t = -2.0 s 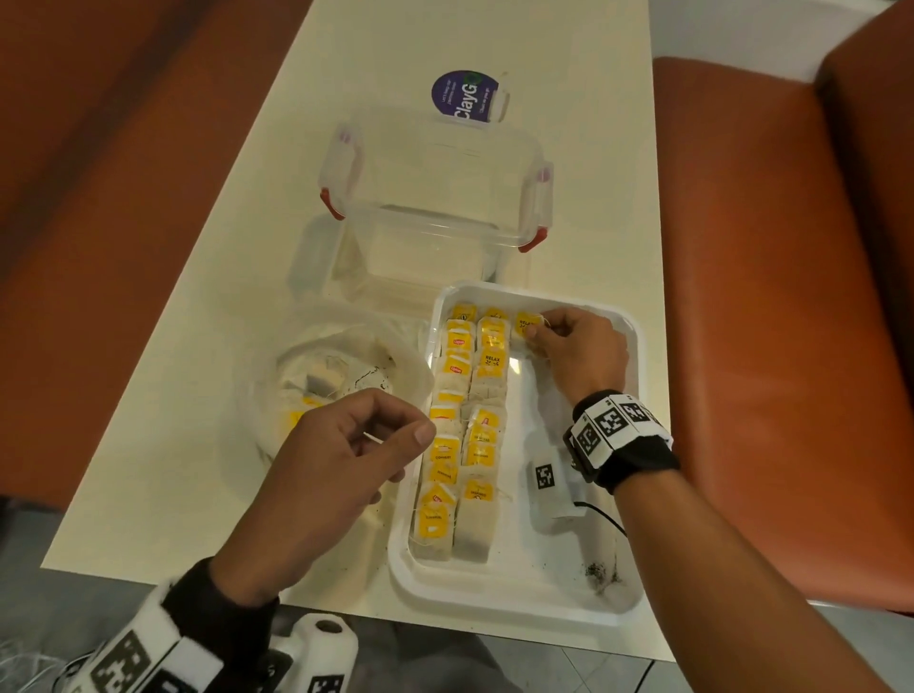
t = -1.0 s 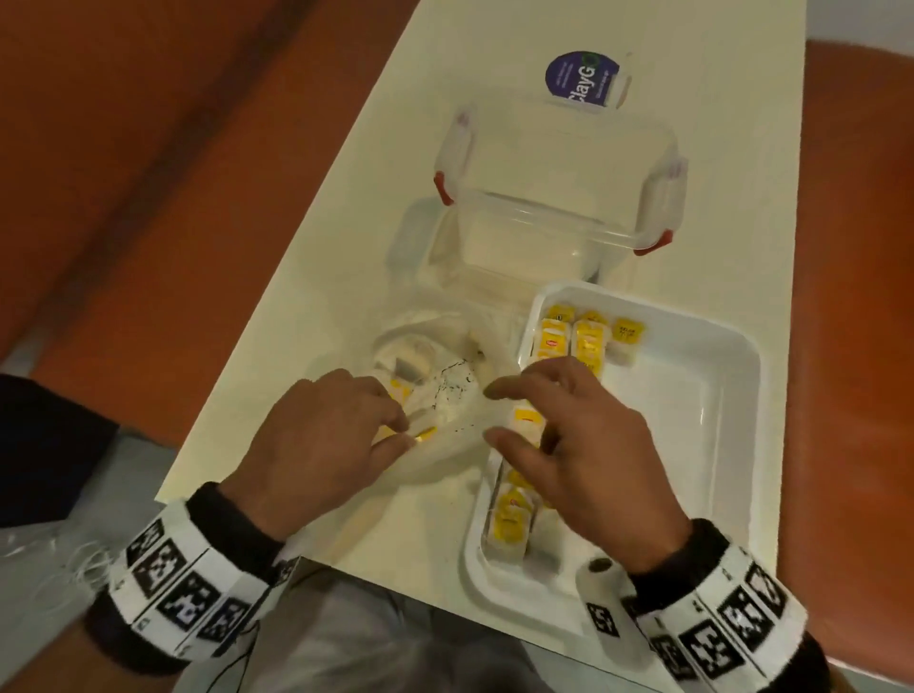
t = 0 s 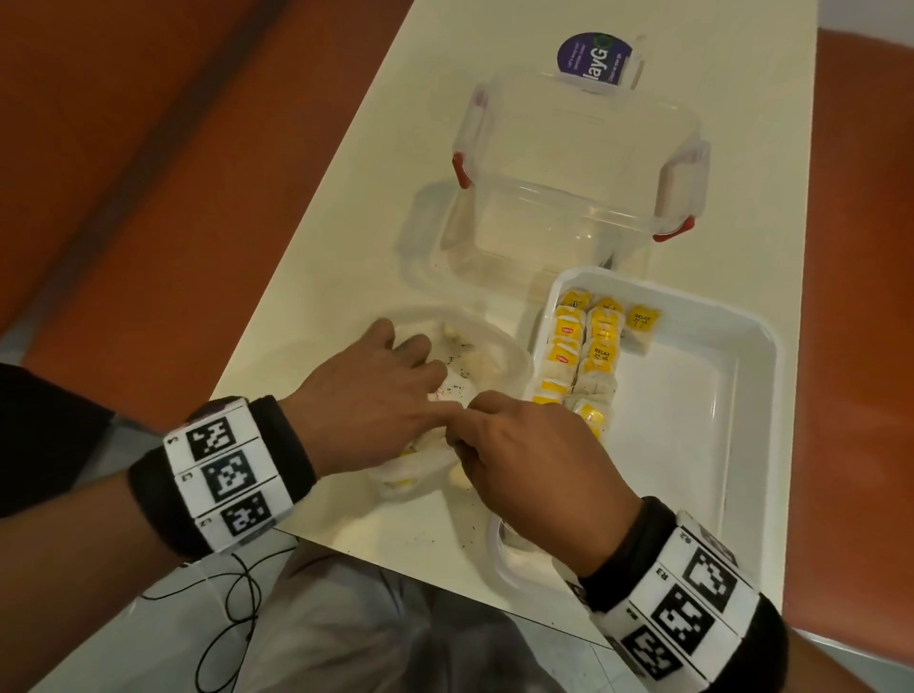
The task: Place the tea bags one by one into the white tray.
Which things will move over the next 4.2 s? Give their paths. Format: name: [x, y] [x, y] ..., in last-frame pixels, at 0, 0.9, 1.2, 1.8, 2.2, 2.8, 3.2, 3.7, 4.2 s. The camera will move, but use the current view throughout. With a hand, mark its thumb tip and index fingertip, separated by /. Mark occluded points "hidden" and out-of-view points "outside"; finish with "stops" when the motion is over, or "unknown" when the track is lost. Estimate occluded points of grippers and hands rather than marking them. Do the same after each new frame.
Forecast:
tea bag with yellow tag: hidden hidden [401, 399] [417, 318] [484, 333] [576, 292] [607, 318] [657, 358] [639, 341]
plain white tea bag: hidden hidden hidden [431, 353] [467, 380] [503, 388] [527, 408] [475, 438] [482, 437]
left hand: [403, 415]/[418, 414] [407, 452]/[408, 438] [401, 416]/[404, 407] [421, 325]/[437, 318] [470, 325]/[497, 300] [504, 276]/[562, 307] [600, 327]/[600, 338] [535, 363]/[540, 372] [539, 366]/[538, 376]
right hand: [463, 441]/[448, 442] [468, 446]/[450, 438] [473, 453]/[463, 465] [457, 391]/[471, 357] [494, 318]/[491, 333] [594, 290]/[593, 293] [625, 304]/[619, 303] [665, 347]/[669, 350] [643, 335]/[646, 340]

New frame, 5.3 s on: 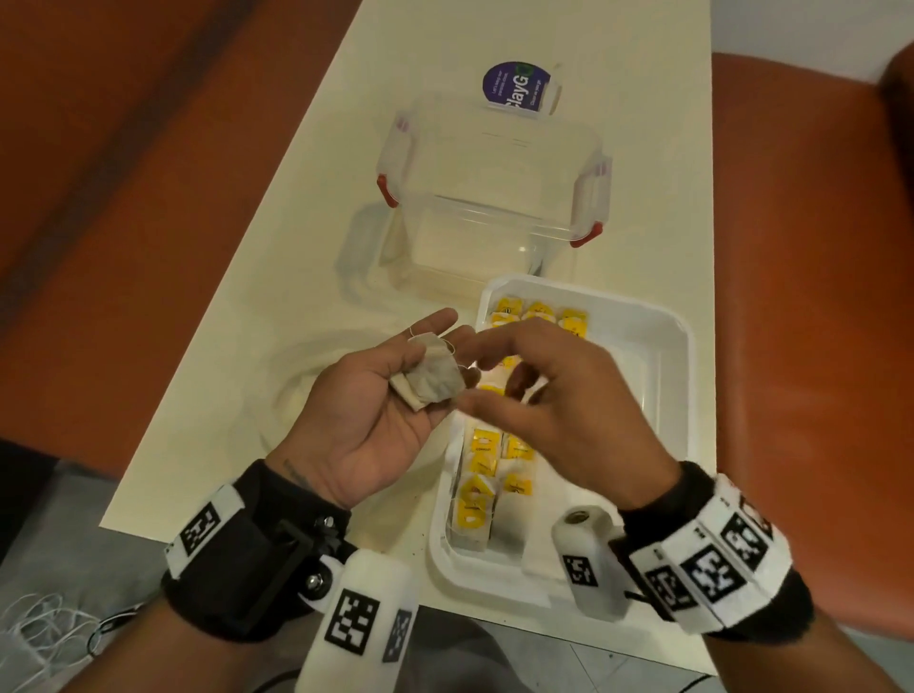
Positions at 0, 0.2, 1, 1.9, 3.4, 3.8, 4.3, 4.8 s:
plain white tea bag: [436, 369] [447, 364] [488, 354] [601, 321] [566, 358] [570, 351] stops
tea bag with yellow tag: [408, 391] [424, 388] hidden [435, 414] [434, 406] [436, 396] [476, 383] [503, 346]
left hand: [423, 347]/[457, 317] [434, 333]/[472, 319] [480, 352]/[472, 349] [475, 380]/[486, 359] [438, 415]/[467, 346] [437, 398]/[463, 332] [481, 358]/[498, 314] [469, 331]/[516, 338]
right hand: [458, 394]/[464, 355] [446, 402]/[443, 364] [513, 348]/[506, 320] [608, 310]/[607, 310] [577, 341]/[586, 344] [576, 330]/[592, 328] [495, 396]/[494, 344] [520, 355]/[526, 360]

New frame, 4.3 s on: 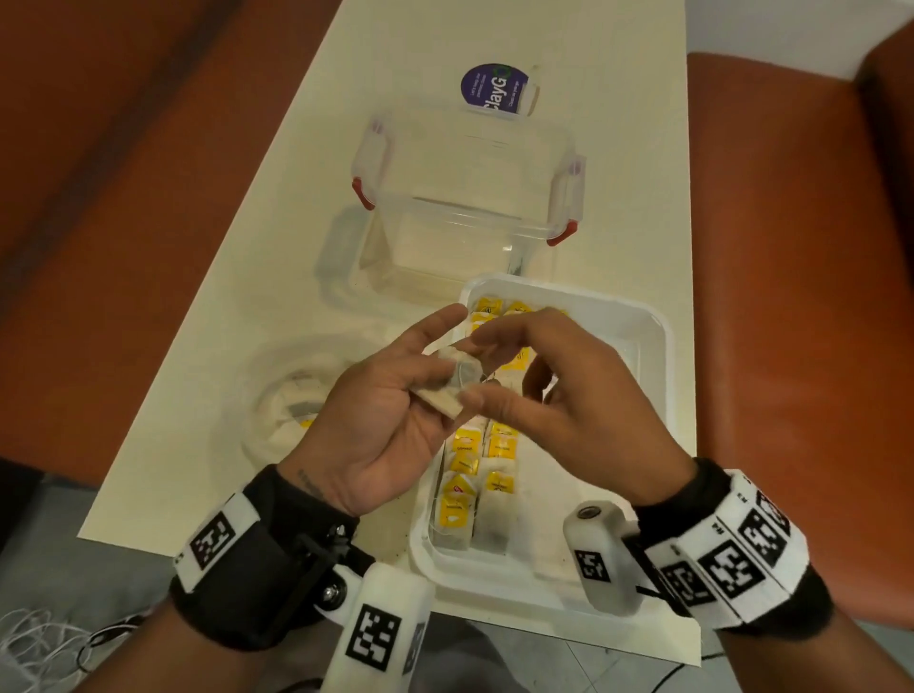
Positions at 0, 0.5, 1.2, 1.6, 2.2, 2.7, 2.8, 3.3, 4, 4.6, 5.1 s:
tea bag with yellow tag: [448, 381] [476, 345] [523, 368] [524, 417] [533, 387] [550, 392] [543, 396] [546, 375] [543, 372] stops
left hand: [454, 357]/[472, 313] [442, 330]/[490, 337] [504, 379]/[478, 344] [516, 409]/[498, 350] [548, 396]/[529, 384] [475, 391]/[472, 377] [431, 398]/[435, 388] [363, 417]/[373, 407] [324, 455]/[313, 461] [363, 464]/[362, 437] [318, 415]/[347, 404]
right hand: [463, 394]/[466, 343] [493, 353]/[498, 358] [505, 396]/[530, 331] [497, 428]/[495, 399] [539, 370]/[535, 370] [549, 378]/[562, 379] [541, 384]/[554, 384] [550, 362]/[559, 359] [404, 397]/[419, 365] [434, 393]/[402, 398] [434, 416]/[401, 424]

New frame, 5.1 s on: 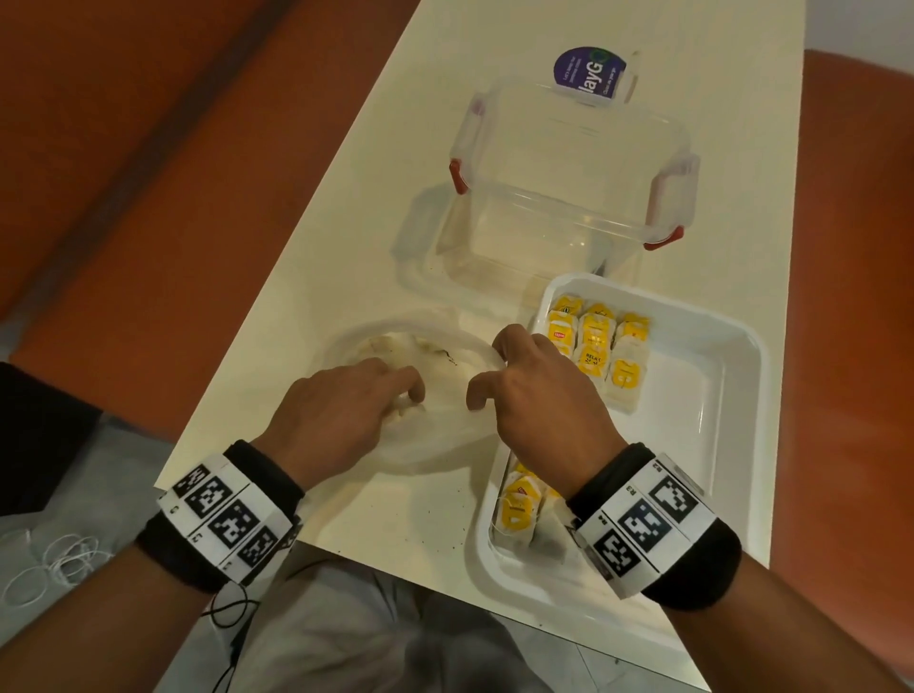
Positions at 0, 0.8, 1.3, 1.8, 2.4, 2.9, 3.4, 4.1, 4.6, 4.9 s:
tea bag with yellow tag: hidden [403, 402] [422, 367] [469, 350] [507, 344] [581, 372] [650, 392] [627, 402] [626, 398] [630, 393]
plain white tea bag: hidden hidden [402, 358] [424, 353] [436, 357] [498, 365] [473, 373] [493, 388] [501, 376] [490, 361]
plain white tea bag: hidden hidden hidden hidden hidden hidden hidden [455, 372] [447, 392] [449, 391]
tea bag with yellow tag: hidden hidden [402, 398] [439, 390] [454, 404] [469, 415] [485, 426] [458, 422] [450, 410] [450, 404]
left hand: [389, 399]/[419, 391] [402, 402]/[402, 389] [412, 378]/[432, 358] [453, 347]/[457, 342] [489, 360]/[492, 328] [567, 372]/[555, 377] [522, 385]/[535, 372] [501, 379]/[517, 350] [481, 367]/[498, 334] [473, 365]/[486, 328]
right hand: [510, 415]/[476, 419] [481, 435]/[492, 454] [430, 428]/[454, 409] [473, 337]/[472, 349] [514, 337]/[517, 339] [585, 363]/[597, 363] [650, 385]/[662, 384] [629, 392]/[638, 390] [637, 385]/[643, 380] [635, 375]/[650, 372]

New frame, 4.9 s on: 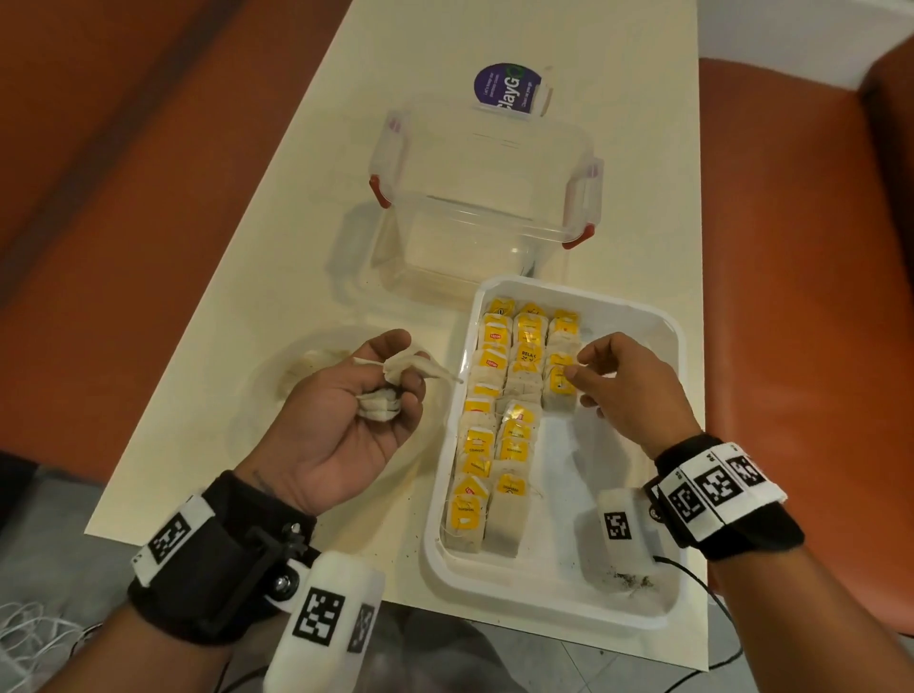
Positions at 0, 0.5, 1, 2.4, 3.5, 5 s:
plain white tea bag: [416, 366] [481, 362] [510, 387] [558, 422] [558, 407] [558, 407]
plain white tea bag: [377, 399] [432, 413] hidden [393, 419] [378, 409] [539, 408]
tea bag with yellow tag: [378, 412] [429, 429] hidden [395, 471] [395, 442] hidden
left hand: [398, 371]/[409, 334] [453, 375]/[470, 344] [527, 418]/[536, 393] [427, 438]/[450, 401] [392, 376]/[447, 351] [540, 432]/[545, 422]
right hand: [566, 367]/[579, 362] [495, 353]/[493, 348] [511, 378]/[521, 355] [572, 411]/[567, 415] [561, 384]/[577, 371] [552, 386]/[545, 385]

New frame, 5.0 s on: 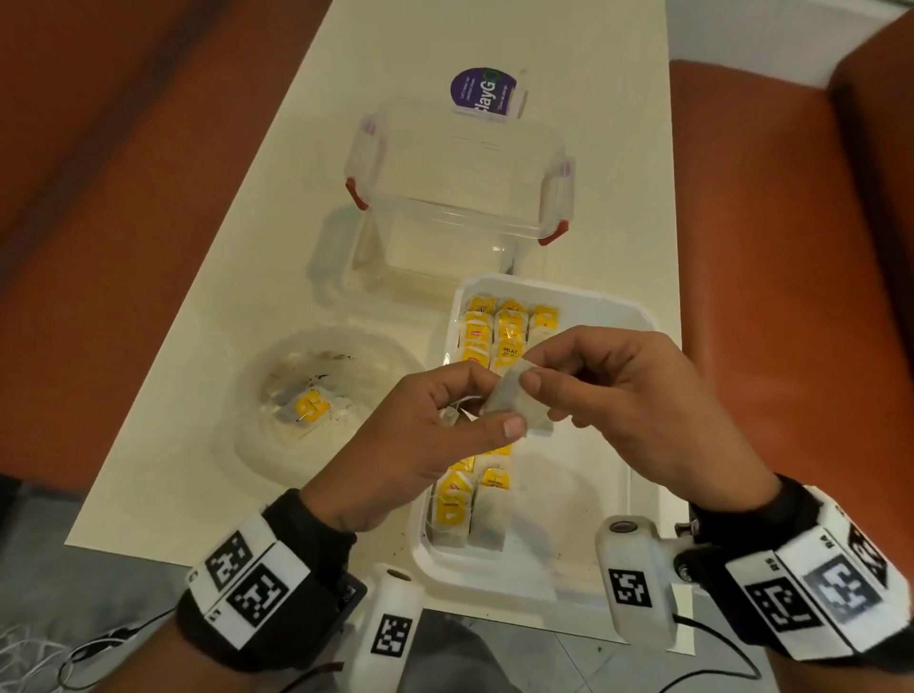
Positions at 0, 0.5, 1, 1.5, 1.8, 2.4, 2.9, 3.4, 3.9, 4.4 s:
plain white tea bag: [516, 399] [547, 398] [539, 454] [537, 425] [536, 424] [537, 428] [537, 433] [537, 433] [537, 433] hidden
tea bag with yellow tag: hidden hidden [352, 466] [355, 460] [363, 458] [433, 437] [502, 390] [543, 417] [545, 488] [533, 444]
left hand: [516, 422]/[521, 412] [464, 395]/[474, 377] [363, 372]/[402, 388] [356, 362]/[401, 387] [352, 352]/[408, 380] [363, 318]/[464, 319] [527, 408]/[520, 353] [539, 434]/[540, 427] [461, 436]/[460, 415] [407, 430]/[410, 415]
right hand: [525, 376]/[518, 375] [542, 388]/[539, 386] [543, 437]/[537, 433] [541, 405]/[538, 401] [541, 404]/[539, 398] [430, 448]/[459, 427] [527, 398]/[531, 395] [552, 402]/[551, 396] [547, 469]/[544, 466] [540, 423]/[538, 419]

